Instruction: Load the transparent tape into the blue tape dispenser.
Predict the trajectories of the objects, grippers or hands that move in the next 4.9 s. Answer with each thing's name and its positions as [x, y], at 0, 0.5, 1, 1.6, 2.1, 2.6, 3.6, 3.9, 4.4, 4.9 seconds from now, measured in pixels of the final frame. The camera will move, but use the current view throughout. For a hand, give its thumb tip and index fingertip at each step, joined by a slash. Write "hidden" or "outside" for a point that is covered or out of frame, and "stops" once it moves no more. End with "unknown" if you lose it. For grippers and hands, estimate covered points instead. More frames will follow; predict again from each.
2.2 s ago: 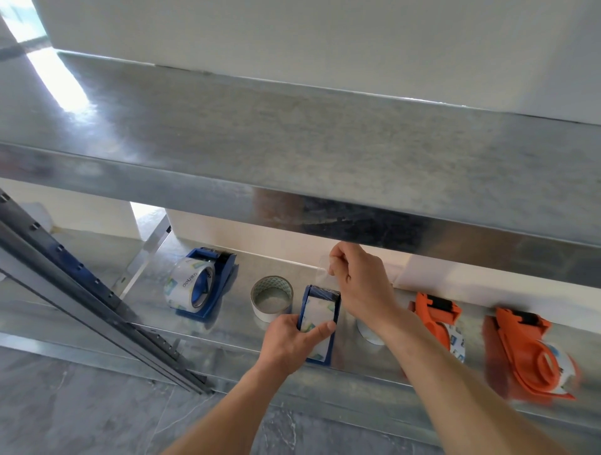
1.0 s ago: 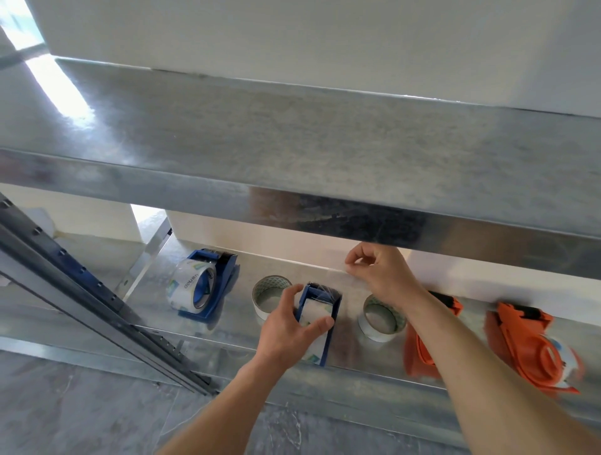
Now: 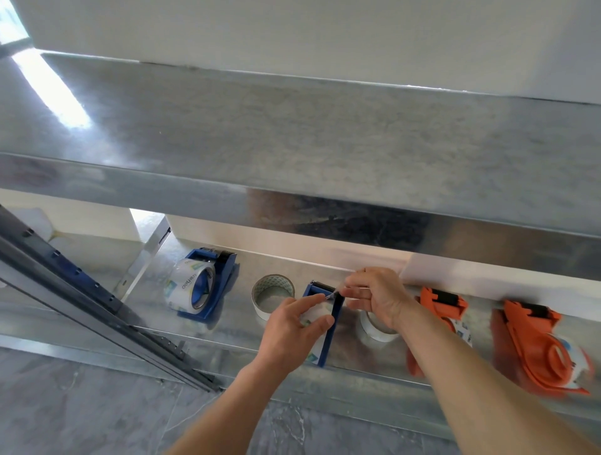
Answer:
transparent tape roll with printed core: [317, 316] [316, 316] [316, 317] [317, 319] [316, 321] [314, 318] [314, 321] [310, 322] [303, 325] [302, 326]
left hand: [330, 315]/[323, 293] [331, 312]/[322, 290] [329, 317]/[315, 287] [328, 321]/[321, 287] [327, 323]/[326, 298] [325, 326]/[314, 305] [322, 330]/[329, 318] [317, 329]/[325, 318] [319, 330]/[310, 298] [319, 327]/[302, 303]
right hand: [345, 281]/[342, 281] [326, 305]/[328, 286] [342, 294]/[336, 293] [343, 294]/[341, 293] [336, 299]/[335, 300] [332, 291]/[330, 295] [327, 286]/[331, 292] [320, 279]/[326, 286] [321, 261]/[327, 272] [330, 271]/[321, 264]

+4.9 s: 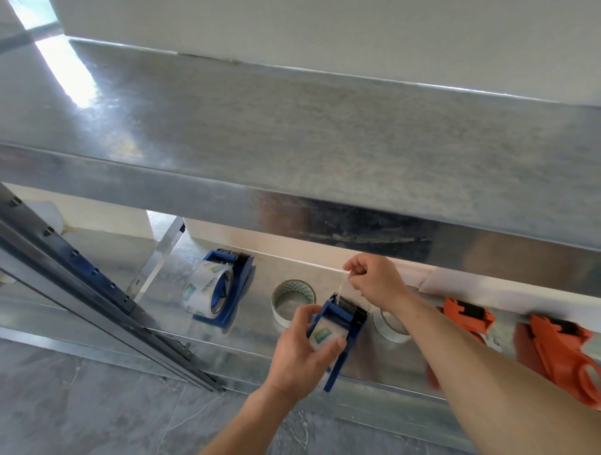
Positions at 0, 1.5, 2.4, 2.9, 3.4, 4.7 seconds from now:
blue tape dispenser: [338, 336] [334, 330] [344, 317] [342, 309] [347, 316] [346, 323]
transparent tape roll with printed core: [328, 338] [328, 332] [334, 323] [339, 312] [347, 316] [348, 321]
left hand: [346, 339]/[327, 313] [351, 342]/[325, 309] [358, 327]/[326, 299] [361, 316]/[330, 291] [369, 320]/[340, 296] [362, 308]/[339, 296]
right hand: [352, 278]/[344, 272] [360, 259]/[356, 269] [367, 278]/[366, 275] [358, 286]/[336, 285] [375, 283]/[335, 295] [370, 299]/[349, 311]

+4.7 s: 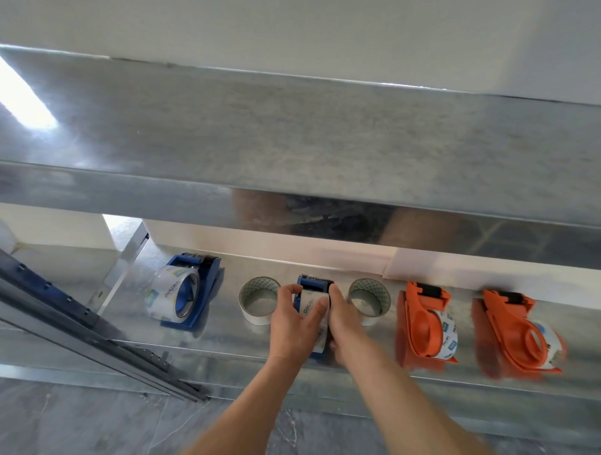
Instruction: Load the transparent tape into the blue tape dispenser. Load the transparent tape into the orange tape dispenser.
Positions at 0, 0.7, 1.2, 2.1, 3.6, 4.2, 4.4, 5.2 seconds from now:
left hand: [324, 297]/[303, 288] [317, 304]/[309, 291] [319, 302]/[306, 290] [310, 304]/[294, 289] [459, 350]/[438, 331] [469, 345]/[441, 326] [467, 342]/[438, 323] [444, 324]/[429, 329]
right hand: [334, 288]/[315, 302] [332, 289]/[314, 300] [336, 291]/[316, 300] [344, 293]/[327, 308] [515, 326]/[461, 327] [536, 337]/[525, 357] [533, 334]/[515, 351] [474, 323]/[459, 338]

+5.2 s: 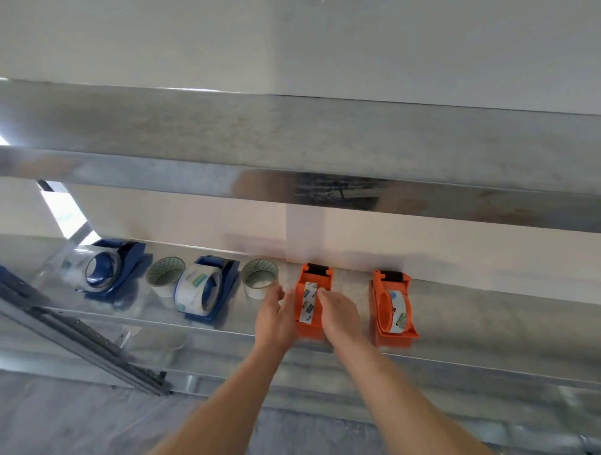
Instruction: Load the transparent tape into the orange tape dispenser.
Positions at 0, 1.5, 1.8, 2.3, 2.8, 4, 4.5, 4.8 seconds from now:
narrow used-up tape core: [308, 303] [311, 295] [311, 294] [348, 279] [348, 306] stops
left hand: [292, 286]/[292, 295] [298, 288]/[306, 287] [296, 289]/[305, 287] [289, 290]/[299, 289] [289, 293]/[297, 293] [294, 289]/[290, 285] [283, 275]/[281, 271] [289, 268]/[288, 264]
right hand: [324, 288]/[311, 300] [310, 287]/[302, 294] [310, 286]/[302, 294] [342, 291]/[342, 307] [345, 318]/[342, 315] [335, 311]/[335, 300] [326, 281]/[327, 270] [336, 276]/[312, 282]

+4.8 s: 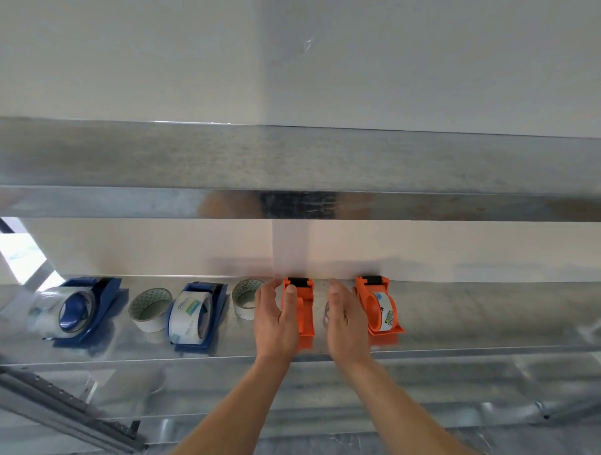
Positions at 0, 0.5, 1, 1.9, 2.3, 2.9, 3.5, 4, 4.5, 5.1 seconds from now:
left hand: [291, 281]/[286, 278] [348, 293]/[337, 287] [448, 307]/[446, 302] outside/[586, 305] outside outside outside outside outside outside
right hand: [335, 283]/[315, 290] [398, 296]/[366, 294] [494, 311]/[474, 306] outside outside outside outside outside outside outside

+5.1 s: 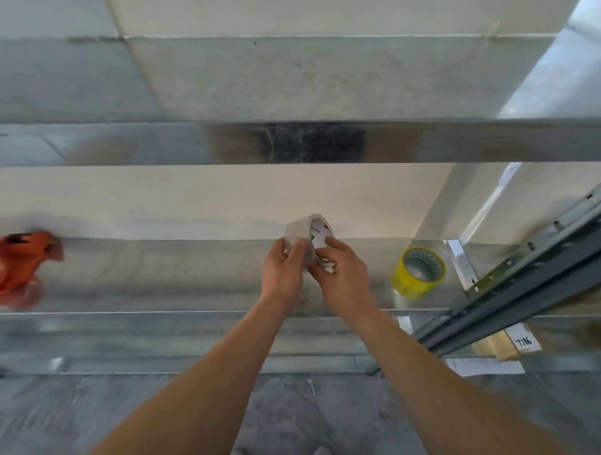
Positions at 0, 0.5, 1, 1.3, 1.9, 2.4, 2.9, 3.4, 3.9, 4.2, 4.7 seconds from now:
transparent tape roll: [311, 240] [224, 252] [102, 290] [31, 306] outside outside outside outside outside outside outside
left hand: [299, 238]/[305, 246] [212, 267]/[217, 270] [59, 321]/[72, 318] outside outside outside outside outside outside outside outside
right hand: [309, 260]/[309, 256] [217, 275]/[218, 285] [89, 258]/[86, 271] [6, 284]/[15, 278] outside outside outside outside outside outside outside

